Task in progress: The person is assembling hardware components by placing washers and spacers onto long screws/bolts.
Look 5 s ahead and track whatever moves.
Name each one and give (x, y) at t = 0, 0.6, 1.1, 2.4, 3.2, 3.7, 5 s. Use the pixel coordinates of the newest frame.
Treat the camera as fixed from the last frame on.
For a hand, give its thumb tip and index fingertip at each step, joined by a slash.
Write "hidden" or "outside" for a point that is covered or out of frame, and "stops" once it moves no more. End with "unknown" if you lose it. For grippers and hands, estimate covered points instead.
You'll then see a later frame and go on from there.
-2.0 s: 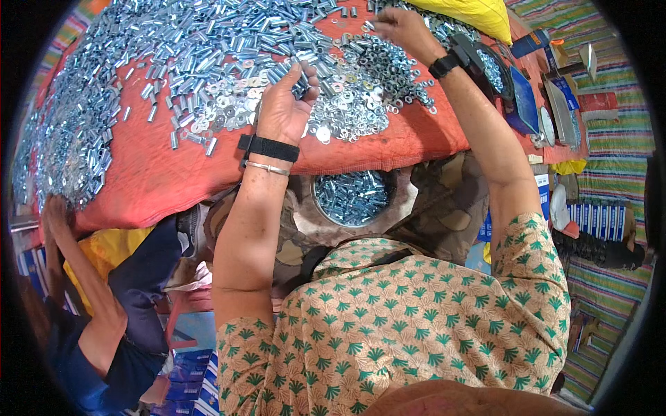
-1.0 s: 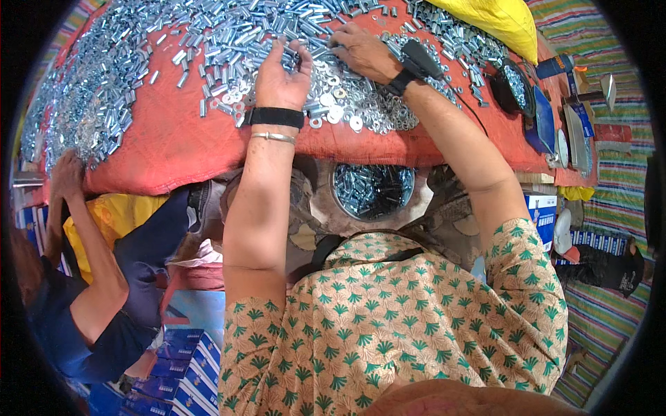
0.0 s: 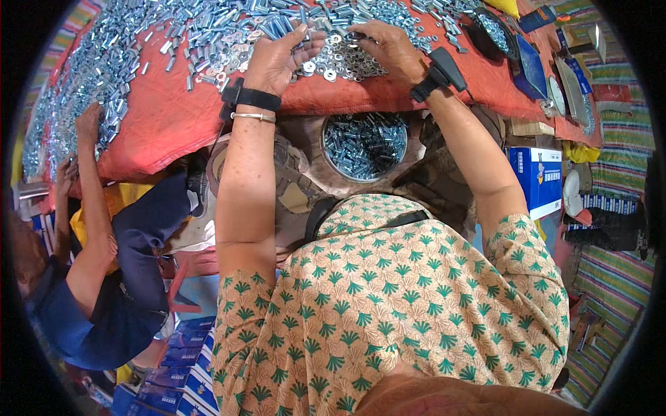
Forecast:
bunch of silver bolts: (277, 28) (360, 97) (377, 122) (361, 101) stops
silver sleeve spacer: (357, 35) (405, 92) (404, 116) (384, 94) stops
left hand: (304, 27)/(311, 27) (384, 106)/(379, 104) (394, 131)/(395, 125) (381, 98)/(385, 103) stops
right hand: (358, 42)/(351, 29) (408, 99)/(406, 85) (398, 124)/(396, 121) (397, 78)/(396, 77) (401, 49)/(401, 45) (401, 86)/(400, 78) (396, 44)/(399, 39)

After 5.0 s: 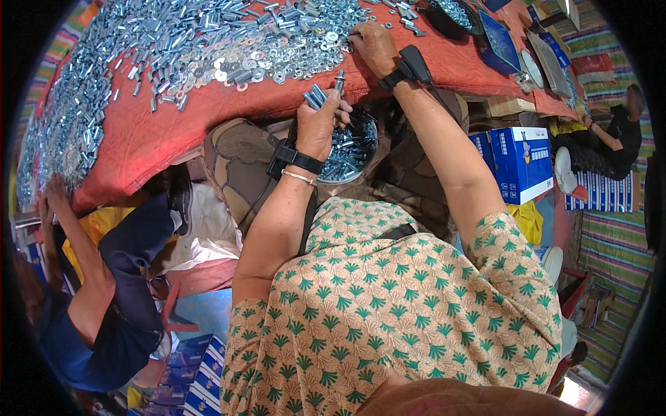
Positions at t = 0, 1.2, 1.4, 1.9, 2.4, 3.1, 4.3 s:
silver sleeve spacer: (339, 86) (350, 99) (348, 96) (349, 100) (329, 93) hidden hidden
flat silver washer: (340, 80) (352, 93) (350, 90) (352, 95) (330, 88) hidden hidden
small hex nut: (352, 37) (353, 86) (353, 82) (353, 89) (331, 82) hidden hidden
left hand: (335, 92)/(341, 95) (348, 104)/(350, 107) (346, 103)/(348, 106) (346, 105)/(349, 107) (328, 101)/(331, 101) (329, 97)/(332, 95) (327, 93)/(333, 99)
right hand: (350, 38)/(354, 33) (349, 86)/(353, 83) (357, 81)/(356, 85) (354, 85)/(349, 71) (354, 103)/(359, 70) (316, 24)/(323, 24) (339, 39)/(339, 31)

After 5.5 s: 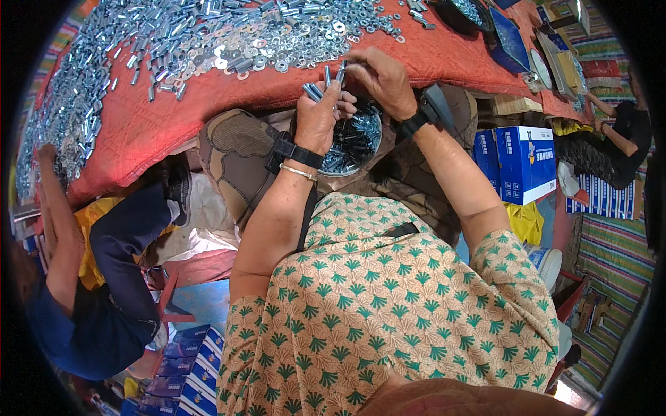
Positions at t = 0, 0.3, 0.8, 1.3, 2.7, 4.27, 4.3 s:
bunch of silver bolts: (314, 90) (313, 90) (314, 90) (308, 91) (318, 96) (301, 104) (300, 104)
silver sleeve spacer: (340, 78) (339, 77) (340, 76) (334, 75) (348, 86) (325, 88) (324, 87)
flat silver washer: (342, 71) (340, 71) (341, 70) (335, 69) (350, 80) (326, 82) (325, 82)
small hex nut: hidden hidden hidden hidden (354, 69) (327, 76) (326, 76)
left hand: (337, 83)/(342, 86) (336, 83)/(341, 87) (337, 82)/(342, 86) (330, 82)/(335, 84) (344, 91)/(345, 97) (326, 96)/(329, 101) (322, 95)/(326, 100)
right hand: (353, 67)/(353, 59) (354, 40)/(358, 34) (348, 59)/(349, 57) (358, 50)/(354, 41) (357, 77)/(349, 71) (357, 103)/(356, 68) (359, 105)/(359, 69)

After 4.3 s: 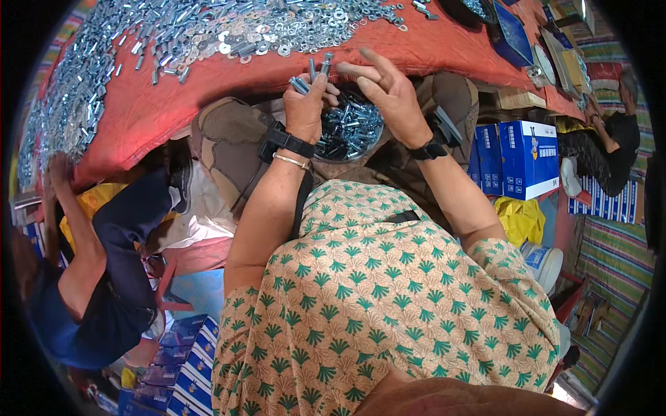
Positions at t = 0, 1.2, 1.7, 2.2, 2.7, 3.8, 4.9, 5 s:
bunch of silver bolts: (302, 83) (302, 84) (310, 83) (309, 87) (304, 76) (307, 79) stops
silver sleeve spacer: hidden hidden hidden hidden (354, 32) (332, 64) stops
left hand: (324, 75)/(327, 80) (324, 75)/(330, 70) (334, 76)/(341, 80) (331, 83)/(334, 88) (332, 71)/(334, 75) stops
right hand: (359, 82)/(360, 49) (298, 8)/outside (365, 1)/outside (343, 20)/(343, 9) (362, 32)/(351, 28) (336, 25)/(335, 20) (327, 26)/(326, 19) (334, 24)/(333, 19)

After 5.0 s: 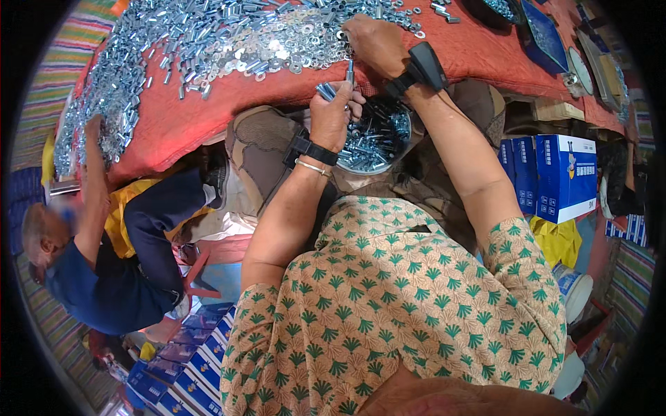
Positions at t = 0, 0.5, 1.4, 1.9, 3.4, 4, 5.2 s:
bunch of silver bolts: (326, 92) (332, 90) (338, 91) (328, 94) (338, 90) (346, 93) (350, 101)
silver sleeve spacer: (350, 77) (355, 74) (363, 78) (349, 77) (364, 77) (373, 84) (379, 96)
flat silver washer: hidden hidden (362, 64) (349, 71) (365, 71) (375, 78) (383, 91)
small hex nut: hidden hidden hidden hidden (391, 37) (378, 70) (386, 84)
left hand: (348, 83)/(353, 87) (353, 80)/(357, 86) (358, 85)/(363, 89) (348, 83)/(352, 86) (362, 84)/(366, 87) (371, 91)/(370, 93) (375, 103)/(374, 104)
right hand: (350, 35)/(349, 30) (346, 32)/(347, 26) (370, 67)/(367, 59) (352, 50)/(354, 44) (392, 41)/(390, 40) (381, 76)/(375, 68) (390, 87)/(383, 82)

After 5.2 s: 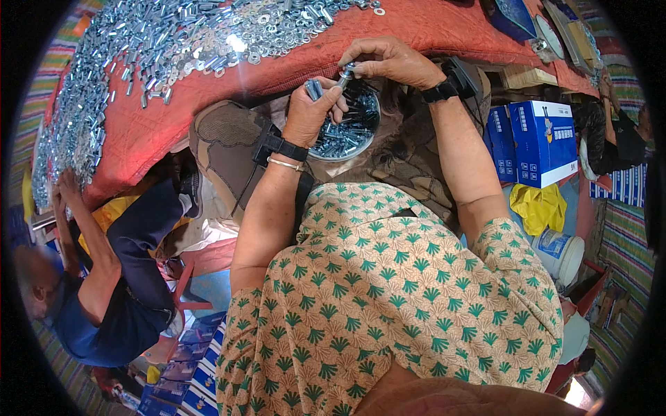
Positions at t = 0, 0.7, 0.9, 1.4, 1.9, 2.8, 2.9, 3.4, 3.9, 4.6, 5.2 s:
bunch of silver bolts: (313, 89) (309, 89) (308, 89) (309, 90) (285, 91) (306, 89) (302, 88) (305, 88) (297, 87) (282, 84) (290, 76)
silver sleeve spacer: (343, 81) (336, 77) (335, 78) (335, 80) (305, 70) hidden hidden hidden hidden hidden hidden
silver sleeve spacer: hidden hidden hidden hidden hidden (337, 8) (337, 9) (328, 56) (329, 69) (304, 68) (314, 61)
flat silver washer: (347, 75) (337, 71) (336, 71) (320, 68) (305, 65) hidden hidden hidden hidden hidden hidden
small hex nut: (349, 68) (339, 63) (338, 62) (340, 62) (305, 57) hidden hidden hidden hidden hidden hidden
left hand: (339, 88)/(339, 90) (333, 84)/(333, 86) (333, 85)/(333, 87) (332, 83)/(334, 86) (307, 78)/(310, 79) (324, 86)/(330, 84) (321, 85)/(328, 80) (327, 87)/(329, 82) (321, 81)/(329, 74) (300, 72)/(307, 69) (312, 66)/(319, 62)
right hand: (353, 70)/(346, 66) (338, 65)/(337, 63) (339, 67)/(338, 65) (331, 68)/(332, 61) (331, 80)/(327, 45) (327, 19)/(333, 3) (331, 19)/(333, 4) (332, 57)/(325, 48) (333, 71)/(329, 66) (296, 30)/(294, 20) (321, 44)/(317, 39)

